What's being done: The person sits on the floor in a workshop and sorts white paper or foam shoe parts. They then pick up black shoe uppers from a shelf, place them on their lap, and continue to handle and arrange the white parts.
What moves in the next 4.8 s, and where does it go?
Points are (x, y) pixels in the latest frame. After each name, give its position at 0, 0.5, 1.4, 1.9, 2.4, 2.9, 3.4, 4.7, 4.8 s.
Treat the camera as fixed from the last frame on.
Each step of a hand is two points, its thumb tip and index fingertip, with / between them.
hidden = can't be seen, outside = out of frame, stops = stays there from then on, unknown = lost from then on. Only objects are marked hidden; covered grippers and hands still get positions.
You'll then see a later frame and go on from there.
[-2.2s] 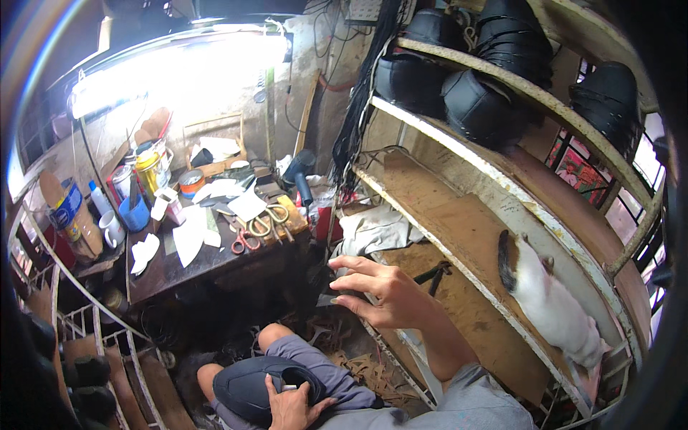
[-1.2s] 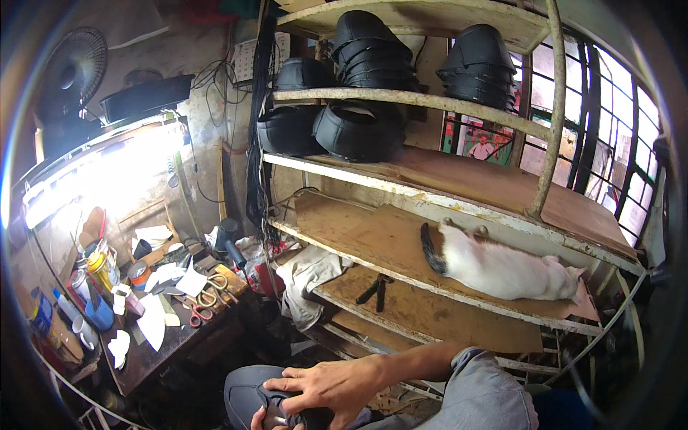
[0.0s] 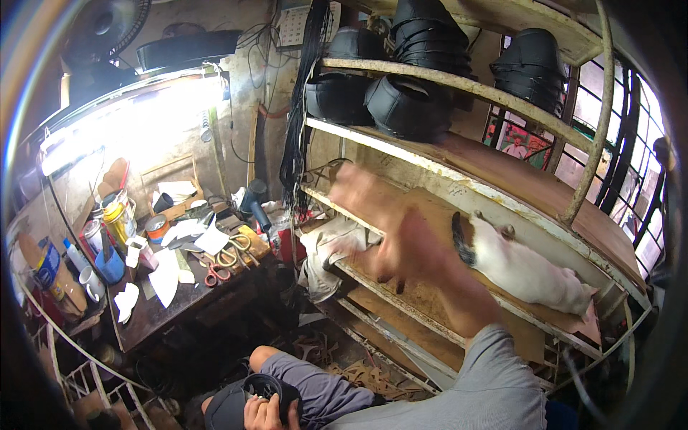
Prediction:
single black shoe upper: (245, 406) (251, 414) (247, 423) (242, 335) (256, 289) (275, 197) (483, 26) (573, 84) (567, 80)
left hand: (295, 407)/(281, 399) (310, 418)/(303, 415) (304, 424)/(298, 407) (288, 404)/(275, 390) (243, 405)/(230, 397) (239, 407)/(230, 402) (240, 397)/(231, 395) stops
right hand: (338, 250)/(340, 194) (376, 111)/(399, 98) (300, 266)/(280, 222) (318, 379)/(297, 343) (336, 329)/(338, 282) (360, 275)/(376, 222) (489, 102)/(527, 86) (564, 118)/(578, 127) (560, 117)/(577, 127)

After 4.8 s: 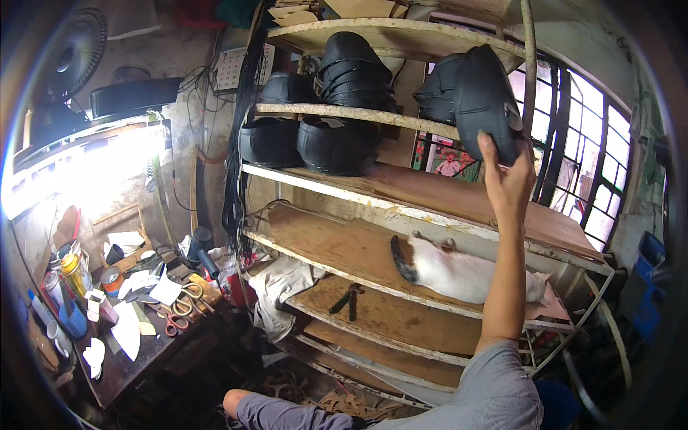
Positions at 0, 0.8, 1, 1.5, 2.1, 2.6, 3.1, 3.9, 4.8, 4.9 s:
single black shoe upper: (487, 102) (453, 57) (449, 57) hidden hidden (447, 56) stops
stack of black shoe uppers: (337, 146) (337, 146) (337, 146) (337, 146) (337, 146) (337, 146) (340, 149) (356, 191) (358, 311) (364, 314)
left hand: outside outside outside outside outside (306, 174)/(304, 135) (335, 169)/(320, 150) (347, 236)/(296, 214) (274, 161)/(263, 129) (273, 160)/(263, 129)
right hand: (482, 137)/(502, 142) (447, 51)/(475, 45) (431, 64)/(453, 53) outside/(246, 410) (262, 429)/(245, 407) (254, 378)/(244, 365) (307, 286)/(298, 279) (348, 270)/(351, 225) (310, 331)/(292, 330) (314, 337)/(297, 334)

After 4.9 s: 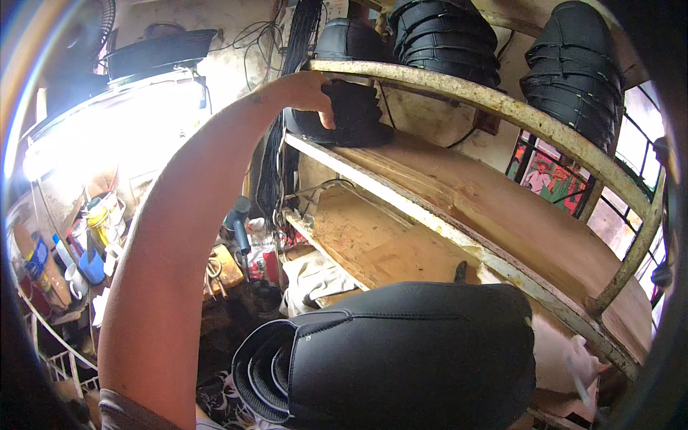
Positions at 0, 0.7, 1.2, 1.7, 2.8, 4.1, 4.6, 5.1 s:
stack of black shoe uppers: (392, 355) hidden (649, 288) (634, 274) (631, 271) (625, 258) stops
stack of black shoe uppers: (342, 113) (348, 184) (519, 232) (488, 210) (549, 204) (540, 197) stops
small stack of black shoe uppers: (350, 41) hidden hidden hidden hidden (334, 41) (274, 141) (176, 71)
left hand: (328, 130)/(323, 91) (277, 174)/(293, 145) (412, 173)/(467, 184) (374, 160)/(425, 166) (528, 218)/(508, 181) (199, 188)/(189, 145) (260, 193)/(249, 142) (168, 41)/(196, 52)

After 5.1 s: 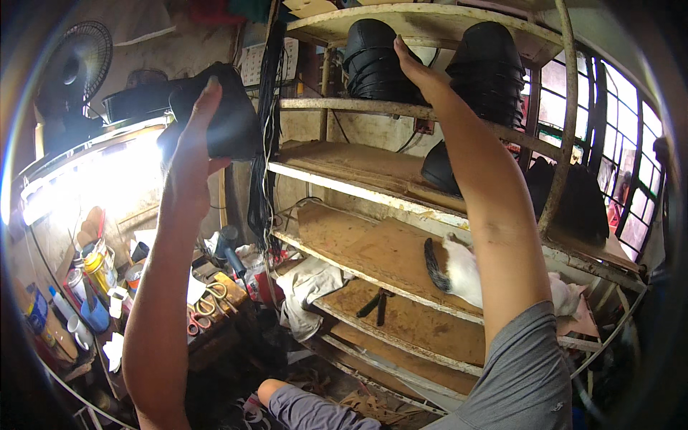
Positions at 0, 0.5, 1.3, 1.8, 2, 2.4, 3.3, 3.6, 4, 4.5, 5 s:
small stack of black shoe uppers: (215, 116) (235, 95) (308, 94) (225, 368) outside hidden hidden hidden hidden hidden hidden
tall stack of black shoe uppers: (382, 62) (360, 63) (345, 66) (273, 301) (271, 413) outside (276, 399) stops
tall stack of black shoe uppers: (486, 77) (486, 77) (486, 77) (486, 77) (486, 77) (486, 77) (482, 72) (482, 73) (463, 71) (439, 65) (441, 64)
left hand: (217, 94)/(217, 101) (236, 72)/(234, 78) (288, 73)/(297, 78) (192, 375)/(222, 343) outside outside (450, 140)/(422, 63) (507, 48)/(447, 21) (483, 49)/(426, 13) (444, 40)/(388, 11) (426, 26)/(379, 12)
right hand: (386, 43)/(405, 49) (380, 40)/(385, 58) (323, 59)/(336, 56) (242, 344)/(255, 296) outside outside (468, 102)/(526, 77) (474, 98)/(522, 70) (483, 56)/(499, 69) (498, 30)/(482, 45) (498, 54)/(513, 56)

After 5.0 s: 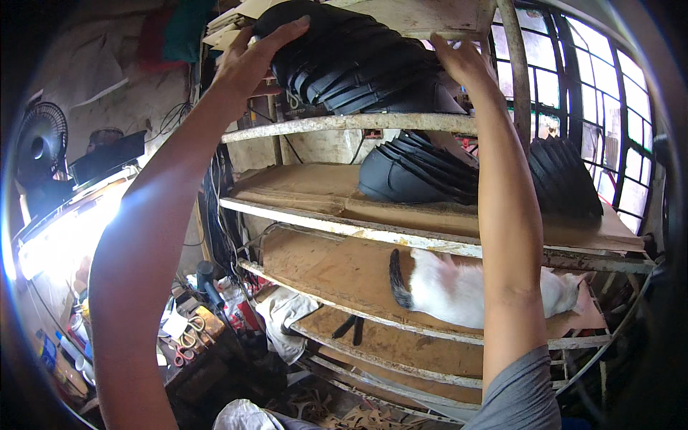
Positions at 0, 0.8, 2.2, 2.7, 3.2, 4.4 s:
tall stack of black shoe uppers: (247, 417) (247, 417) (247, 417) (247, 417) outside outside
tall stack of black shoe uppers: (355, 62) (316, 91) (230, 388) (251, 390) outside outside
left hand: (302, 29)/(273, 29) (252, 69)/(256, 72) (181, 407)/(199, 407) outside outside (213, 415)/(215, 398)
right hand: (419, 32)/(447, 30) (405, 106)/(389, 111) (243, 399)/(244, 371) (252, 423)/(251, 403) outside (253, 425)/(263, 424)

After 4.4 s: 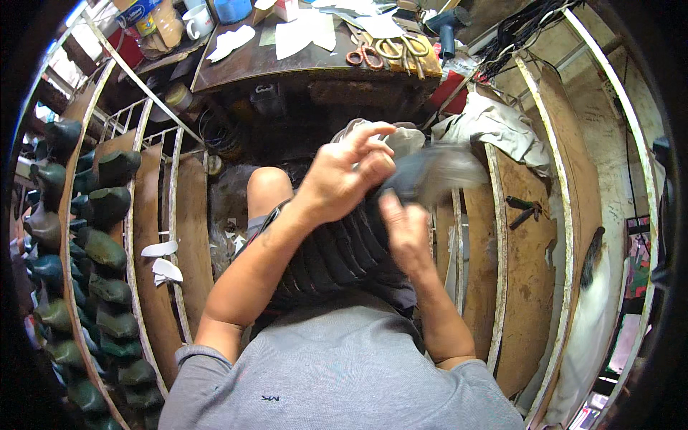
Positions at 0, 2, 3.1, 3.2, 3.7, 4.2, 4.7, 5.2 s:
tall stack of black shoe uppers: (317, 263) (565, 89) (564, 81) stops
tall stack of black shoe uppers: (365, 220) (595, 130) stops
white pointed paper piece: (321, 30) (321, 30) (321, 30) (321, 30) (321, 30) (318, 24) outside outside
left hand: (376, 159)/(381, 134) (550, 55)/(531, 29) (242, 226)/(230, 214) (246, 210)/(233, 192) (266, 191)/(254, 182) (274, 184)/(264, 177) (271, 184)/(262, 179) (268, 170)/(258, 165)
right hand: (385, 200)/(385, 202) (622, 117)/(617, 120) (364, 205)/(370, 187) (355, 199)/(364, 186) (332, 150)/(338, 145) (297, 33)/(315, 20) (311, 8)/(327, 3) outside

